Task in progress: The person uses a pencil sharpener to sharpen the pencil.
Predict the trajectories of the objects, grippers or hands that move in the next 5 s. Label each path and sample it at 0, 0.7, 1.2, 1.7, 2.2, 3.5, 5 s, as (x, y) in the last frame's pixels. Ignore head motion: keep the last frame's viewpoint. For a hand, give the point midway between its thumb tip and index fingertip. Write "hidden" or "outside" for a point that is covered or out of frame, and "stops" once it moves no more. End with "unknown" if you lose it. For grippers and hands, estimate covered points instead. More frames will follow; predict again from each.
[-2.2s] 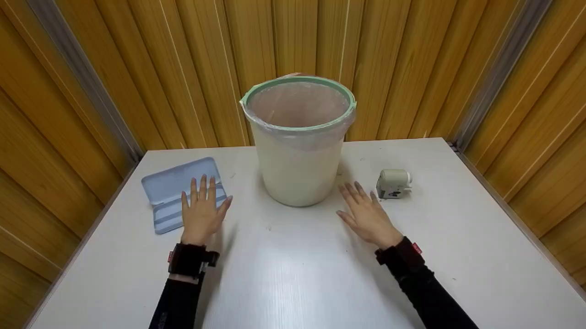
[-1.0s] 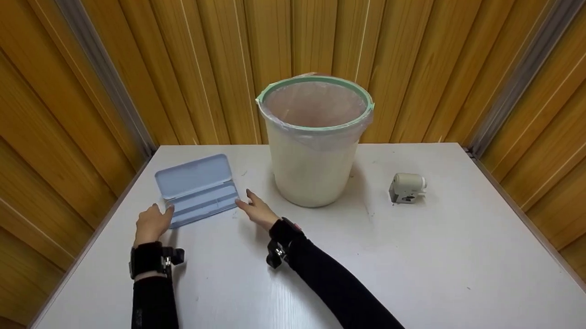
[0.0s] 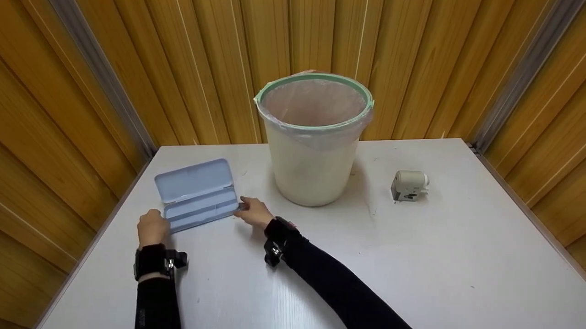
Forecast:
light blue pencil case: (197, 195) (208, 205) (215, 210) (228, 220) (246, 224) (298, 228) (299, 228)
left hand: (166, 223) (174, 233) (182, 243) (191, 252) (210, 253) (262, 253) (291, 248)
right hand: (243, 208) (253, 212) (262, 218) (274, 229) (291, 238) (346, 246) (348, 246)

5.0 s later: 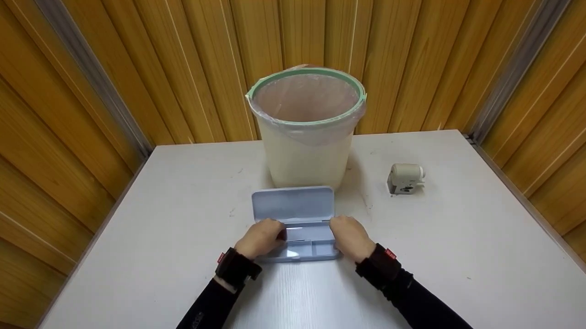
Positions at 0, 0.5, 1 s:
left hand: (288, 244) (289, 243) (295, 234)
right hand: (344, 240) (344, 240) (355, 219)

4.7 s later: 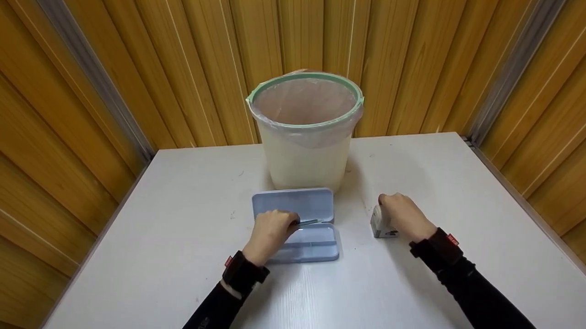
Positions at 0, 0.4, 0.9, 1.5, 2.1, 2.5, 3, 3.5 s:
thin blue pencil: (301, 223) (319, 222) (338, 220) (352, 217) (361, 216) (362, 215) (368, 215) (368, 215)
left hand: (303, 229) (321, 229) (341, 225) (354, 223) (362, 222) (365, 220) (373, 219) (373, 218)

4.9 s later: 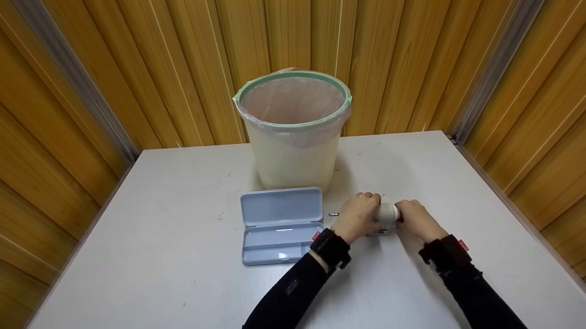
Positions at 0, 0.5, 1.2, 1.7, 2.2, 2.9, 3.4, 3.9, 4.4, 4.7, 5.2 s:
right hand: (401, 226) (403, 232) (397, 234) (396, 237) (405, 242) (407, 218) (403, 205) (398, 205) (395, 214) (395, 217) (395, 225)

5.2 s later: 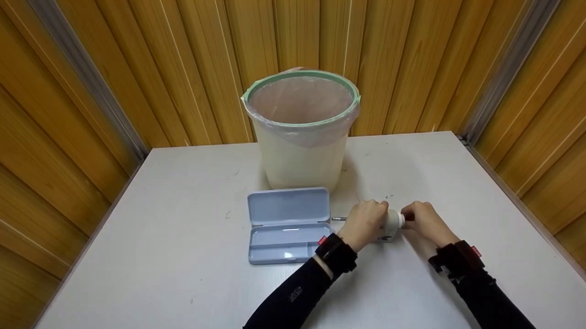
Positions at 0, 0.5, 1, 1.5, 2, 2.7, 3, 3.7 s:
right hand: (403, 227) (404, 229) (405, 239) (406, 245) (412, 247) stops

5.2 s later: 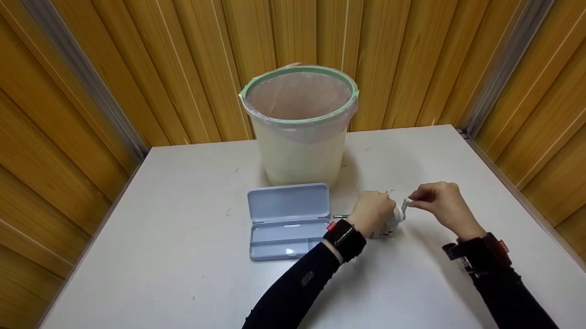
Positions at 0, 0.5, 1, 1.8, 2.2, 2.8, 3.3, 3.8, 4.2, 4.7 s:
right hand: (414, 206) (409, 200) (407, 200) (402, 214) (403, 221) (404, 226) (412, 242) (418, 240) (418, 233) (420, 223)

